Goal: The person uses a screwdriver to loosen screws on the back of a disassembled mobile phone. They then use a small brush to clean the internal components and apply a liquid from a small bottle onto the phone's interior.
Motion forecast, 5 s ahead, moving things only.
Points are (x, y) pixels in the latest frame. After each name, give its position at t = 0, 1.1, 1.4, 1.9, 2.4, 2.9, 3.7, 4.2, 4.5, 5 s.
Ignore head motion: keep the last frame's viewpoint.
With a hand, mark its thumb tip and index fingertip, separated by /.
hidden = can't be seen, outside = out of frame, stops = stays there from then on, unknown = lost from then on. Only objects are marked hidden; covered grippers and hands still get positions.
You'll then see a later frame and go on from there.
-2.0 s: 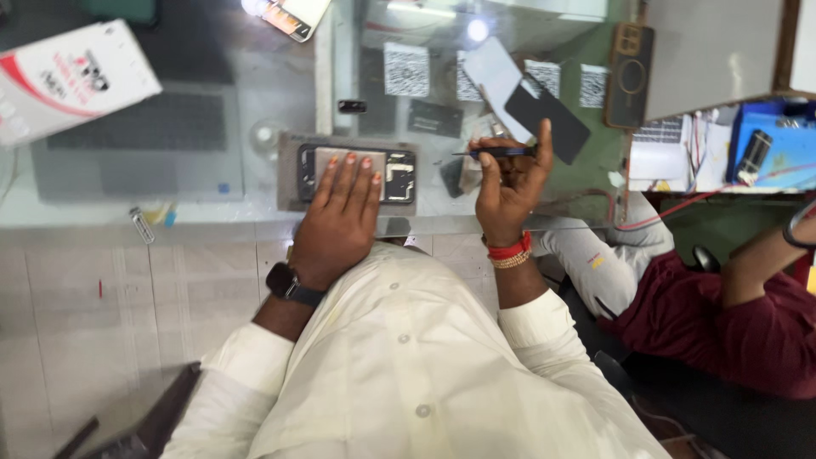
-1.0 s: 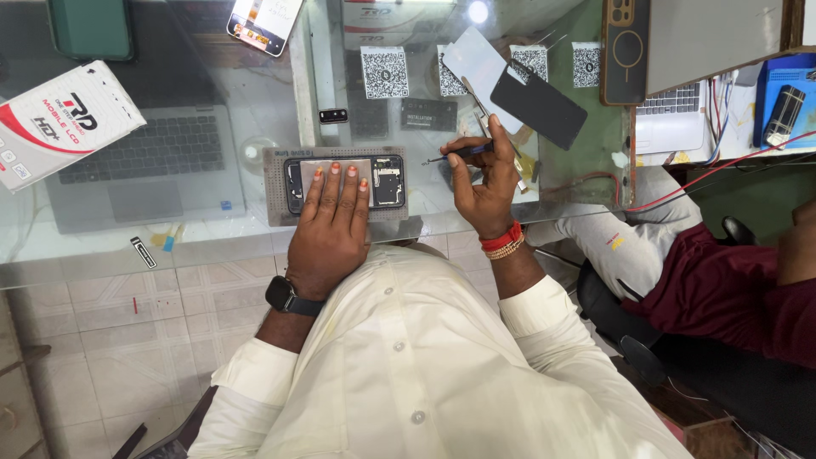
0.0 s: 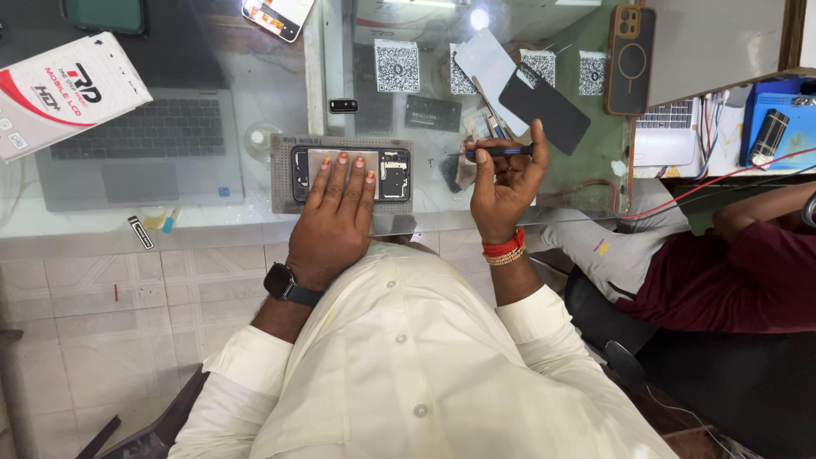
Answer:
blue and black precision screwdriver: (495, 152) (464, 163) (461, 162) (456, 156) (455, 157) (454, 157) (468, 156) (470, 157) (468, 156) (457, 161)
left hand: (363, 203)/(369, 173) (365, 202)/(370, 172) (363, 204)/(369, 172) (365, 204)/(370, 172) (365, 202)/(371, 172) (364, 201)/(370, 171) (405, 184)/(401, 174) (405, 170)/(403, 164) (405, 168)/(402, 163) (378, 150)/(374, 145)
right hand: (482, 151)/(537, 121) (451, 165)/(503, 125) (447, 162)/(497, 121) (444, 155)/(493, 116) (441, 159)/(488, 119) (441, 158)/(489, 119) (458, 153)/(513, 119) (460, 154)/(514, 122) (458, 156)/(511, 122) (442, 163)/(490, 125)

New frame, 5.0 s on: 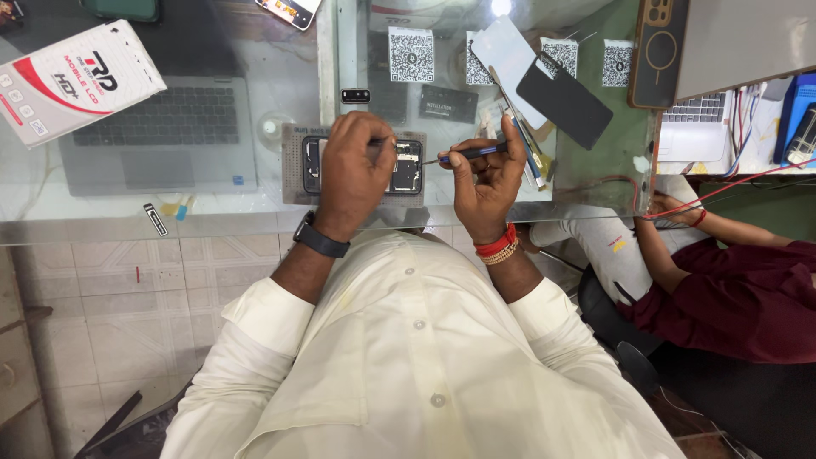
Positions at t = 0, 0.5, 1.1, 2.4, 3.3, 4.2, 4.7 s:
blue and black precision screwdriver: (471, 154) (467, 151) (440, 162) (434, 153) (433, 150) (492, 148) (484, 150)
left hand: (391, 141)/(386, 137) (348, 132)/(347, 107) (250, 138)/(248, 142) (381, 200)/(383, 171) (386, 196)/(387, 163) (378, 197)/(384, 165) (374, 197)/(381, 165)
right hand: (455, 155)/(506, 117) (452, 154)/(500, 117) (430, 162)/(451, 132) (439, 153)/(434, 118) (436, 148)/(436, 113) (476, 149)/(532, 122) (472, 151)/(521, 120)

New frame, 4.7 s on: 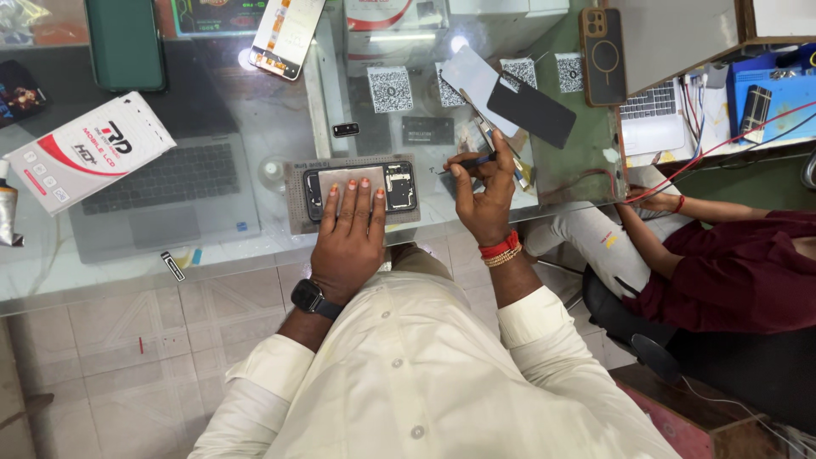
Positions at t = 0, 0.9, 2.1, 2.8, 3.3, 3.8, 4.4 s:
blue and black precision screwdriver: (468, 163) (461, 176) (462, 176) (458, 178) (428, 198) (428, 193) (432, 190)
right hand: (458, 167)/(496, 131) (442, 178)/(494, 137) (442, 176)/(490, 136) (438, 179)/(486, 141) (419, 201)/(430, 172) (426, 194)/(430, 164) (429, 192)/(433, 158)

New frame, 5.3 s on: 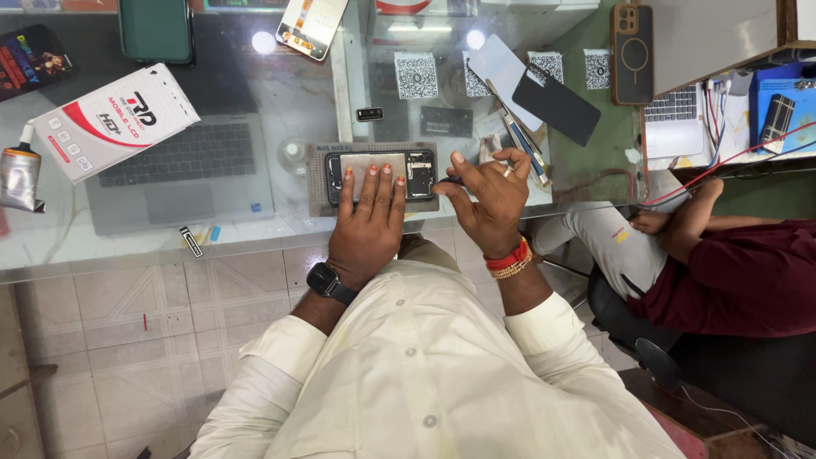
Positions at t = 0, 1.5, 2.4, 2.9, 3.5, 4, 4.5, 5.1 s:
blue and black precision screwdriver: (450, 182) (485, 150) (386, 139) (374, 136) (376, 126) stops
right hand: (437, 183)/(453, 151) (471, 154)/(513, 120) (372, 152)/(406, 90) (356, 148)/(382, 85) (357, 136)/(386, 73) stops

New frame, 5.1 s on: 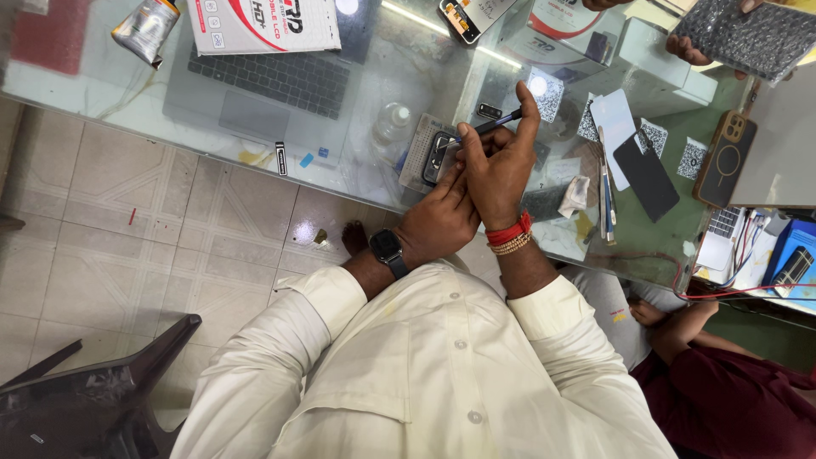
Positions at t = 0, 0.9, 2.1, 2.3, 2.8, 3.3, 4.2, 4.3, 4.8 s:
left hand: (475, 208)/(479, 186) (474, 210)/(476, 190) (468, 217)/(475, 198) (471, 215)/(474, 198) (474, 213)/(480, 190) (472, 210)/(479, 185) (469, 213)/(474, 189) (472, 211)/(477, 189) (464, 223)/(476, 202)
right hand: (466, 128)/(524, 86) (463, 128)/(523, 86) (449, 150)/(456, 116) (438, 155)/(449, 123) (443, 142)/(451, 107) (441, 143)/(452, 97) (433, 145)/(442, 108) (435, 146)/(446, 103) (419, 151)/(433, 104)

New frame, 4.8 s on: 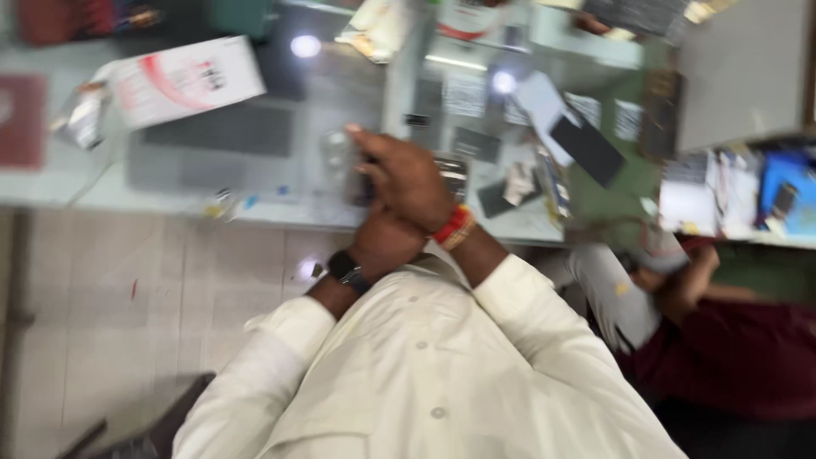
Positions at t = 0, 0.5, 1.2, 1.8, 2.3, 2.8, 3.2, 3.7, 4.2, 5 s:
blue and black precision screwdriver: hidden (526, 175) (518, 177) (512, 169) (491, 159) (489, 158) (490, 158) (464, 162) (467, 155) (463, 155)
left hand: (428, 228)/(435, 206) (417, 212)/(426, 186) (416, 211)/(426, 186) (418, 211)/(429, 184) (418, 213)/(428, 186) (420, 213)/(428, 186) stops
right hand: (360, 170)/(356, 125) (512, 175)/(568, 152) (503, 176)/(550, 153) (495, 167)/(547, 144) (475, 160)/(525, 131) (472, 159)/(520, 129) (473, 159)/(523, 130) (452, 163)/(477, 133) (463, 155)/(476, 121) (462, 153)/(473, 117)

